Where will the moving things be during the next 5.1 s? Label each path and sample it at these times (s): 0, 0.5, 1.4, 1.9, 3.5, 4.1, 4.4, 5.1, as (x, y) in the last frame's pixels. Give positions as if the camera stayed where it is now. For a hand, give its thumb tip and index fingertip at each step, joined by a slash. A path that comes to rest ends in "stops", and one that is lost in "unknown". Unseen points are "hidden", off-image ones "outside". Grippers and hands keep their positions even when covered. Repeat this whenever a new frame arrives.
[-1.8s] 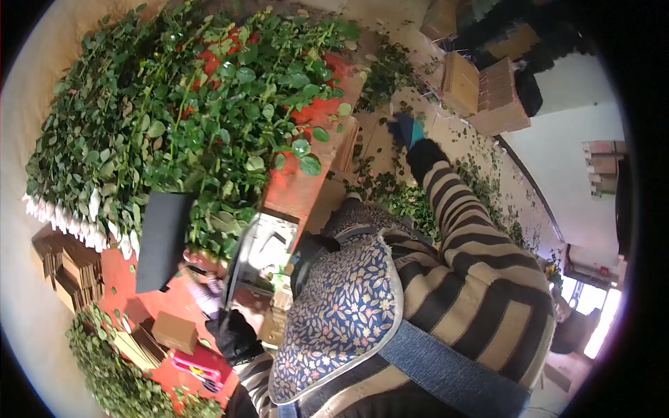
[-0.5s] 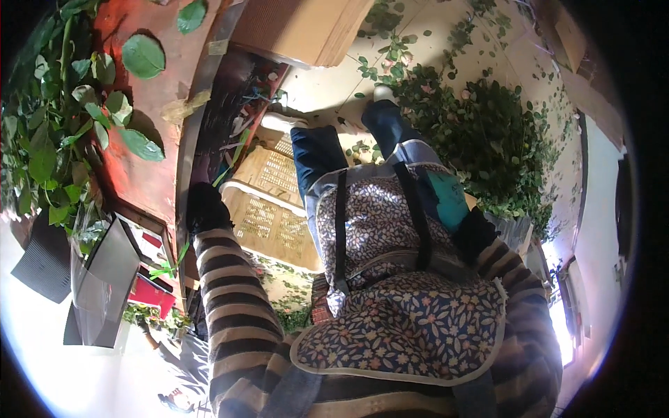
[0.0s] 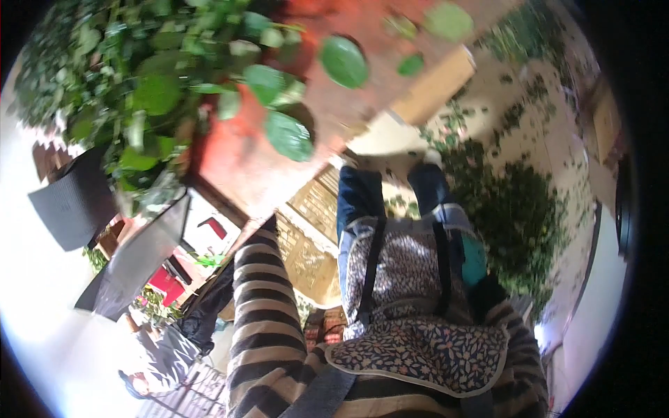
dark gray corrugated wrapping sheet: hidden hidden (504, 225) hidden (186, 212) (198, 233) (202, 214) (170, 214)
small brown cardboard piece: (130, 289) (130, 289) (130, 289) (130, 289) (130, 289) (130, 289) (130, 289) (149, 274)
left hand: (281, 180)/(252, 160) (283, 165)/(264, 145) (509, 385)/(519, 371) unknown
right hand: (453, 251)/(455, 237) (445, 241)/(443, 227) (580, 202)/(576, 169) unknown

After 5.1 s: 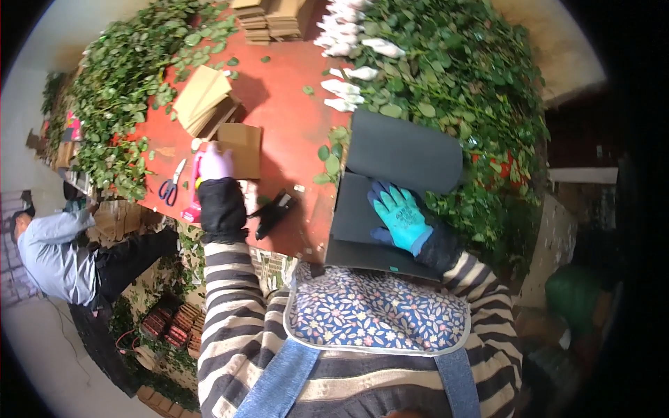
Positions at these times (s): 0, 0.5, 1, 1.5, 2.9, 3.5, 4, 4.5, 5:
dark gray corrugated wrapping sheet: (389, 195) (391, 194) (390, 198) (390, 201) (391, 214) (394, 200) stops
small brown cardboard piece: (240, 150) (366, 211) stops
bunch of pale pink roses: hidden hidden hidden hidden (476, 103) (476, 103) (476, 103) (405, 114) (400, 112)
left hand: (228, 151)/(219, 148) (363, 212)/(363, 204) (365, 210)/(357, 206) (339, 236)/(330, 226) (354, 231)/(353, 200) (348, 234)/(344, 201) (349, 234)/(349, 202) (359, 230)/(355, 205) (356, 232)/(355, 208)
right hand: (376, 233)/(373, 194) (383, 231)/(375, 199) (374, 235)/(365, 202) (375, 239)/(364, 208) (387, 179)/(375, 184) (417, 95)/(418, 85) (523, 75)/(526, 46) (417, 113)/(418, 108) (414, 107)/(410, 101)

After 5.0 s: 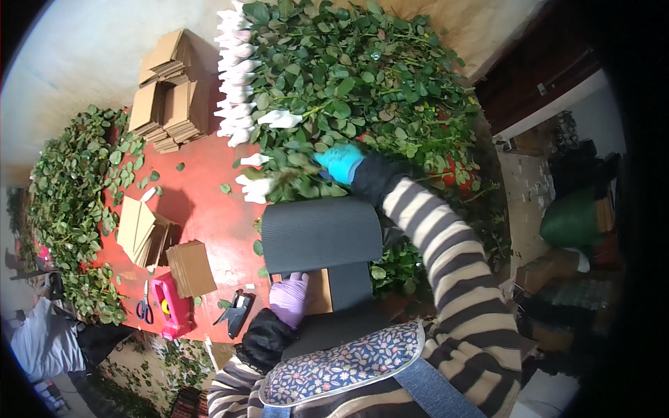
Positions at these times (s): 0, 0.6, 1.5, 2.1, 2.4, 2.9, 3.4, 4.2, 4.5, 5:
bunch of pale pink roses: (308, 180) (302, 182) (316, 147) (452, 206) (375, 270) (356, 279) (356, 283) (353, 288) (351, 294) (350, 288)
left hand: (313, 297)/(303, 278) (313, 298)/(305, 280) (313, 293)/(308, 278) (304, 273)/(304, 267) (306, 269)/(311, 254) (308, 302)/(307, 289) (317, 306)/(308, 272) (314, 302)/(319, 287) stops
right hand: (323, 164)/(319, 158) (334, 169)/(330, 167) (359, 151)/(342, 130) (493, 212)/(483, 198) (397, 277)/(404, 266) (391, 267)/(388, 260) (386, 272)/(391, 266) (388, 272)/(388, 261) (412, 264)/(400, 256) (389, 258)/(374, 250)

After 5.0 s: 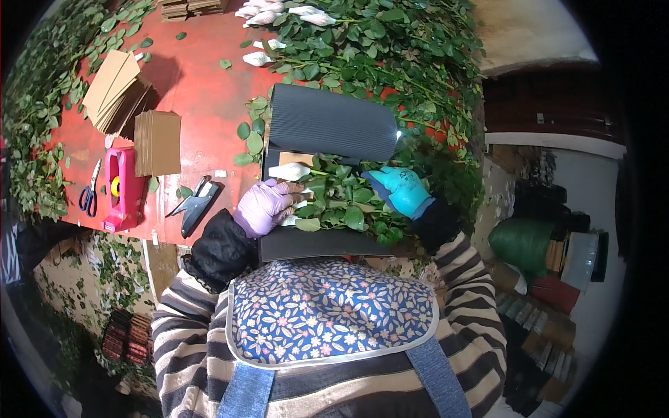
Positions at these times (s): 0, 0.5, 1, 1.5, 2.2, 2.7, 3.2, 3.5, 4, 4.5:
bunch of pale pink roses: (343, 201) (337, 203) (354, 212) stops
single leafy rose: (314, 68) (314, 68) (314, 68) (314, 68) (339, 60) (342, 87) (330, 89) stops
single leafy rose: (361, 23) (361, 23) (361, 23) (361, 23) (361, 23) (361, 23) (364, 34) (377, 25) (354, 193) (377, 197)
white mesh bud sleeve: (317, 18) (317, 18) (317, 18) (317, 18) (317, 18) (317, 18) (307, 21) (317, 12) (279, 224) (243, 232)
left hand: (291, 209)/(306, 196) (280, 191)/(293, 172) (284, 220)/(291, 190) (279, 226)/(294, 190) (279, 223)/(293, 186) (287, 219)/(299, 182) (283, 212)/(287, 189) (281, 215)/(288, 188) (285, 210)/(291, 182) (284, 191)/(288, 168)
right hand: (381, 188)/(367, 174) (375, 192)/(361, 178) (371, 202)/(363, 187) (381, 93)/(377, 83) (373, 77)/(370, 70) (367, 89)/(363, 75) (378, 35)/(376, 18) (418, 36)/(411, 24) (403, 172)/(384, 158) (428, 184)/(418, 159)

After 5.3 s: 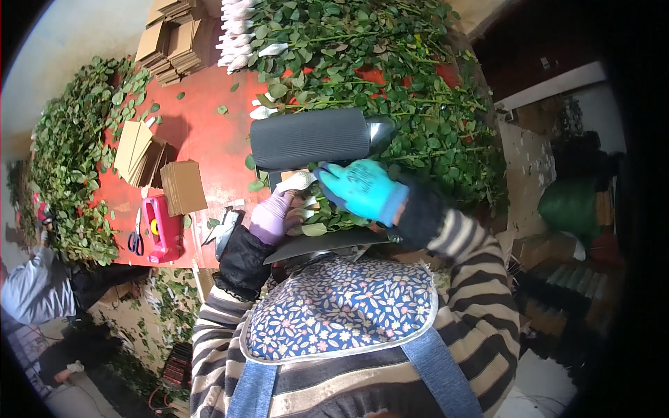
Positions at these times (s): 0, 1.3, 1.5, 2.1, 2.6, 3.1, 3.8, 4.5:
bunch of pale pink roses: (340, 214) (340, 214) (340, 214) (331, 218) (328, 218) (317, 212) (317, 211) (318, 216)
single leafy rose: (345, 178) (337, 186) (339, 188) (329, 188) (330, 182) stops
white mesh bud sleeve: (297, 182) (288, 186) (265, 187) hidden hidden hidden hidden hidden
white mesh bud sleeve: hidden (301, 209) (301, 209) (272, 212) (244, 283) hidden hidden hidden
left hand: (299, 212)/(301, 187) (282, 198)/(281, 195) (246, 196)/(248, 198) (266, 215)/(268, 218) (232, 291)/(231, 272) (290, 234)/(286, 233) (291, 244)/(307, 233) (275, 237)/(288, 230)
right hand: (341, 190)/(328, 168) (326, 194)/(320, 178) (326, 191)/(322, 175) (330, 210)/(330, 204) (334, 220)/(334, 216) (326, 233)/(332, 229) (327, 233)/(336, 228) (335, 224)/(338, 219)

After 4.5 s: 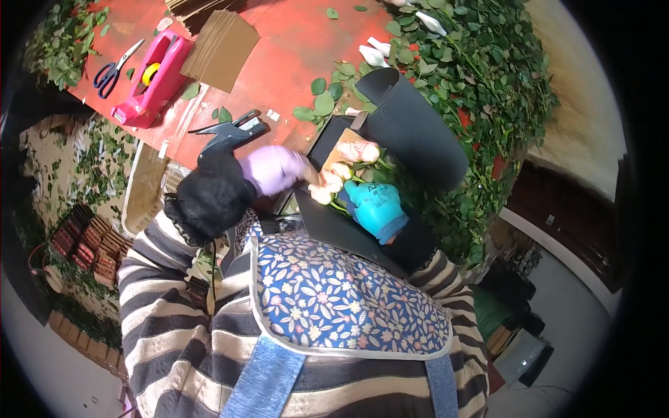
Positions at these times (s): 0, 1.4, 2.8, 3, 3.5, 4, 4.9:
dark gray corrugated wrapping sheet: (395, 157) (395, 157) (395, 157) (395, 157) (395, 157) (395, 157) (416, 208)
bunch of pale pink roses: (366, 196) (362, 192) (361, 195) (357, 196) (346, 191) (341, 188) (349, 211)
single leafy rose: (399, 176) (399, 176) (397, 186) (416, 196) (381, 159) (376, 161) hidden
left hand: (291, 175)/(311, 179) (314, 189)/(335, 190) (344, 175)/(353, 158) (329, 180)/(353, 156) (319, 182)/(342, 160) (332, 150)/(350, 146) (333, 148)/(339, 137)
right hand: (349, 201)/(353, 199) (350, 184)/(355, 175) (367, 183)/(373, 176) (388, 188)/(394, 182) (357, 151)/(361, 143) (349, 146)/(355, 140) (507, 218)/(501, 182)

